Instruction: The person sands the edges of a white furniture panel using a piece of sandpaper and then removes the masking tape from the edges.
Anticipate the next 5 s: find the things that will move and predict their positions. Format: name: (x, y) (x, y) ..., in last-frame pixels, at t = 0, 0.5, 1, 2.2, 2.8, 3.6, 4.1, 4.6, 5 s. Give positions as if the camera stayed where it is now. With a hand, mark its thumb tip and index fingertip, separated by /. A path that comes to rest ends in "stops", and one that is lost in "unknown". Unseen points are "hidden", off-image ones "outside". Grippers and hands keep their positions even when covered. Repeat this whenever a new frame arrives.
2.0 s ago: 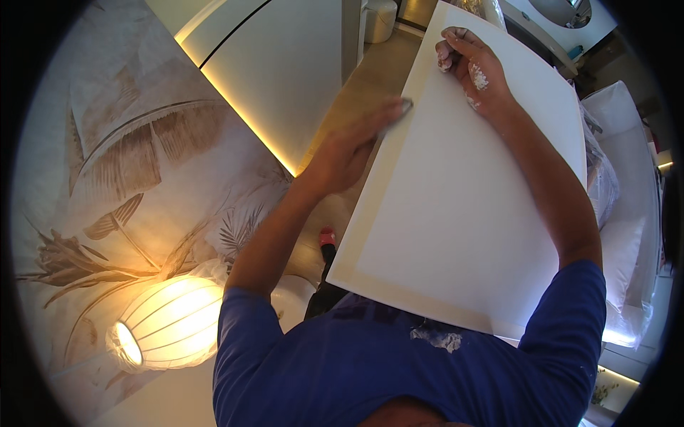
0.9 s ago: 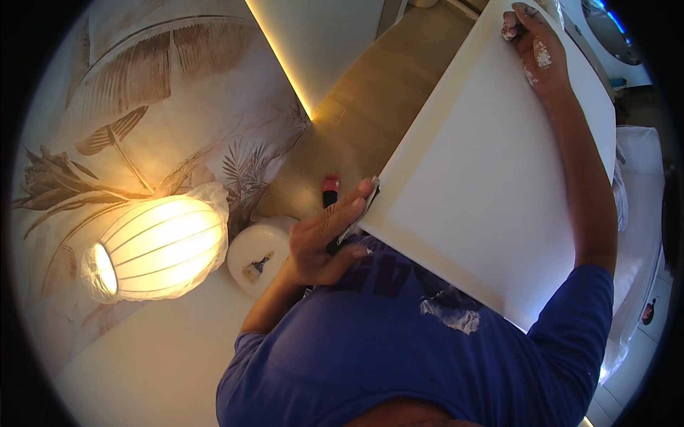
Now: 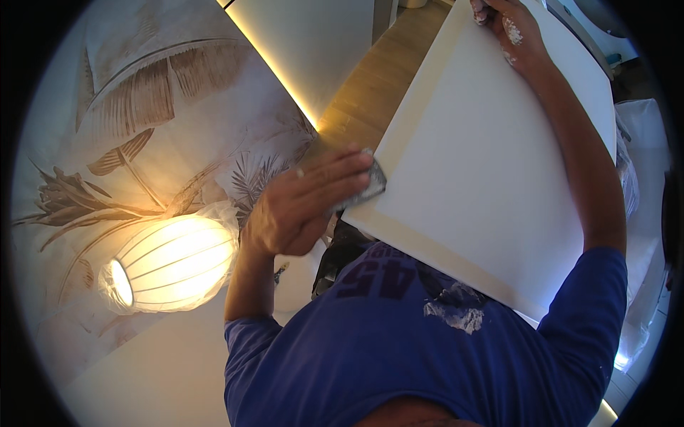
white furniture panel: (494, 155) (492, 166) (485, 169) (483, 164) (486, 163) (488, 161) (489, 157) (507, 147) (514, 141)
folded gray sandpaper: (366, 184) (399, 156) (380, 193) (405, 244) (285, 220) hidden hidden (300, 188) (360, 104)
left hand: (323, 200)/(362, 172) (352, 171)/(395, 157) (341, 219)/(369, 195) (379, 263)/(393, 250) (280, 205)/(292, 191) (359, 235)/(353, 206) (359, 230)/(352, 200) (317, 154)/(329, 151) (400, 60)/(411, 78)
right hand: outside outside outside/(489, 0) outside outside outside outside (487, 15)/(480, 8) outside

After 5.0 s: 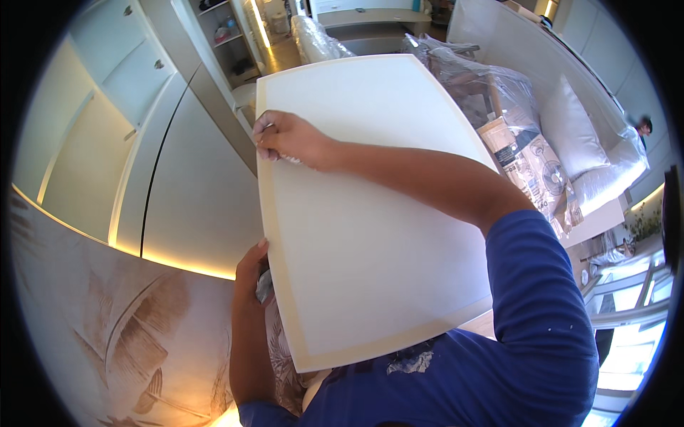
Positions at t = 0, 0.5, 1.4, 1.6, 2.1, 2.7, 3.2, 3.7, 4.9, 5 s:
white furniture panel: (374, 208) (377, 213) (382, 191) stops
left hand: (260, 240)/(280, 238) (280, 246)/(287, 239) (285, 251)/(287, 245) (284, 251)/(288, 244) (283, 248)/(285, 243) (284, 246)/(292, 247) (285, 249)/(291, 249) (283, 246)/(291, 249) (281, 243)/(291, 244) (284, 242)/(292, 244)
right hand: (258, 145)/(256, 140) (320, 78)/(315, 79) (423, 49)/(417, 51) (423, 49)/(417, 50) (426, 53)/(419, 54) stops

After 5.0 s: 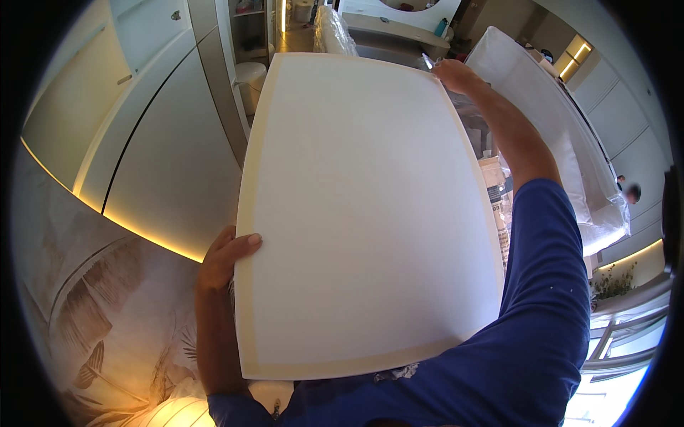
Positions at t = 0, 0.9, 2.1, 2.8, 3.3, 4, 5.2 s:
white furniture panel: (369, 203) (365, 200) (359, 197) (362, 193) (355, 206) (325, 212) (352, 209)
folded gray sandpaper: hidden hidden hidden (239, 288) (240, 283) (240, 279) (234, 270)
beige masking tape strip: (249, 184) (249, 184) (295, 10) (255, 28) (254, 35) (332, 118) outside
left hand: (254, 234)/(262, 237) (254, 239)/(261, 243) (262, 235)/(272, 233) (265, 234)/(277, 234) (261, 229)/(276, 231) (261, 228)/(278, 231) (258, 220)/(273, 223)
right hand: (441, 75)/(438, 74) (441, 76)/(433, 74) outside unknown

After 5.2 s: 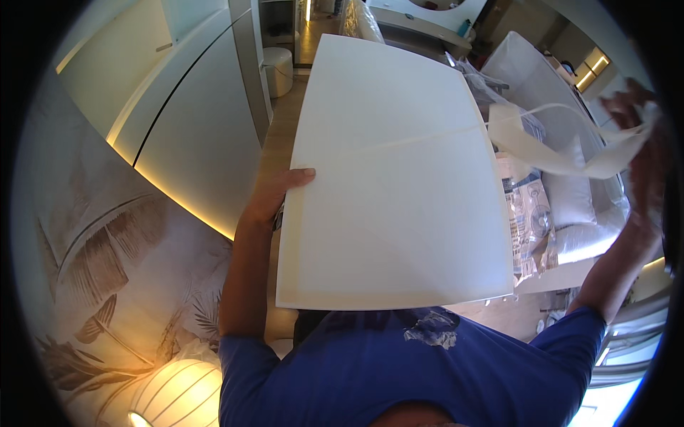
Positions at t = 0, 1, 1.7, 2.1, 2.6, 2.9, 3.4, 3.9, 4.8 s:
white furniture panel: (393, 171) (400, 188) (399, 182) (397, 177) (392, 187) (394, 183) (393, 182) (395, 187) (392, 207)
folded gray sandpaper: (278, 218) (272, 214) (275, 185) (250, 183) (192, 280) (94, 288) hidden (206, 269) (248, 290)
beige masking tape strip: (524, 144) (402, 204) (393, 185) (385, 181) (346, 264) (280, 361) (168, 397) (221, 318) (263, 308)
left hand: (310, 171)/(319, 179) (301, 170)/(315, 174) (308, 160)/(297, 135) (286, 155)/(294, 151) (198, 251)/(207, 249) (146, 401)/(155, 390) unknown

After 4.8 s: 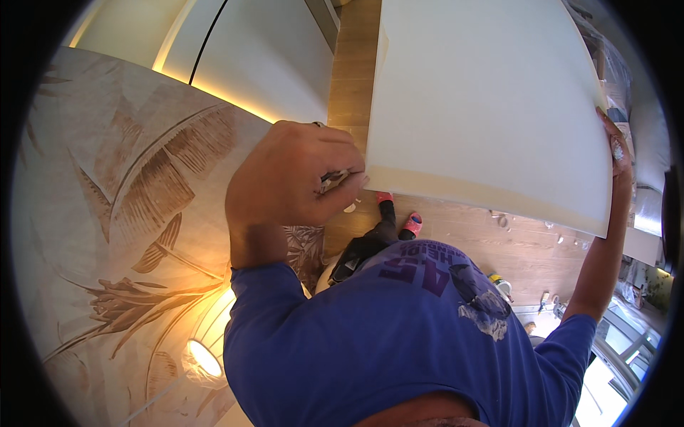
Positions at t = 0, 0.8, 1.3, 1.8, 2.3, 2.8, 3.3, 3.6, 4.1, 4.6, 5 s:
white furniture panel: (486, 107) (486, 102) (485, 97) (484, 100) (485, 98) (488, 74) (491, 79) (489, 78) (490, 86) (490, 89) (506, 66)
folded gray sandpaper: (331, 179) (234, 0) outside (349, 53) (301, 4) outside (301, 15) (294, 19) (315, 82) (353, 94) (360, 83)
beige masking tape strip: (348, 203) (299, 112) (286, 59) (326, 119) (309, 42) (282, 11) (319, 64) (314, 63) (329, 111) (348, 128) (358, 120)
left hand: (355, 178)/(351, 174) outside outside (373, 55)/(372, 48) outside outside outside outside (326, 53)/(325, 52) (344, 25)/(391, 63) (391, 30)/(408, 45)
right hand: (604, 123)/(593, 110) (597, 115)/(586, 112) (598, 112)/(589, 107) (600, 122)/(592, 117) (598, 118)/(590, 113) (599, 117)/(590, 109) (598, 117)/(589, 112) (600, 118)/(592, 113) (601, 121)/(593, 115) (603, 134)/(597, 121) (593, 107)/(588, 93)

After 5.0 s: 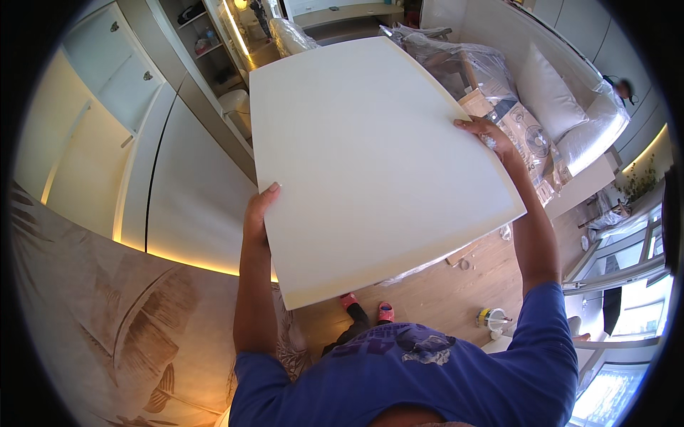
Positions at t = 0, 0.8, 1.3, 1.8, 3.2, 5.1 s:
white furniture panel: (369, 160) (340, 159) (332, 154) (329, 154) (335, 160) (358, 147)
folded gray sandpaper: (269, 232) (272, 212) (277, 206) (275, 204) (262, 205) hidden
beige masking tape strip: (276, 263) (285, 246) (293, 249) (287, 243) (280, 245) (327, 258)
beige masking tape strip: (417, 258) (417, 258) (342, 249) (340, 247) (377, 224) (505, 128)
left hand: (272, 183)/(290, 188) (272, 160)/(284, 162) (274, 155)/(287, 158) (274, 155)/(287, 157) (267, 158)/(276, 157) (262, 163)/(278, 162)
right hand: (460, 131)/(453, 122) (321, 229)/(311, 227) (297, 261)/(284, 252) (300, 250)/(288, 248) (364, 222)/(357, 228) (483, 11)/outside

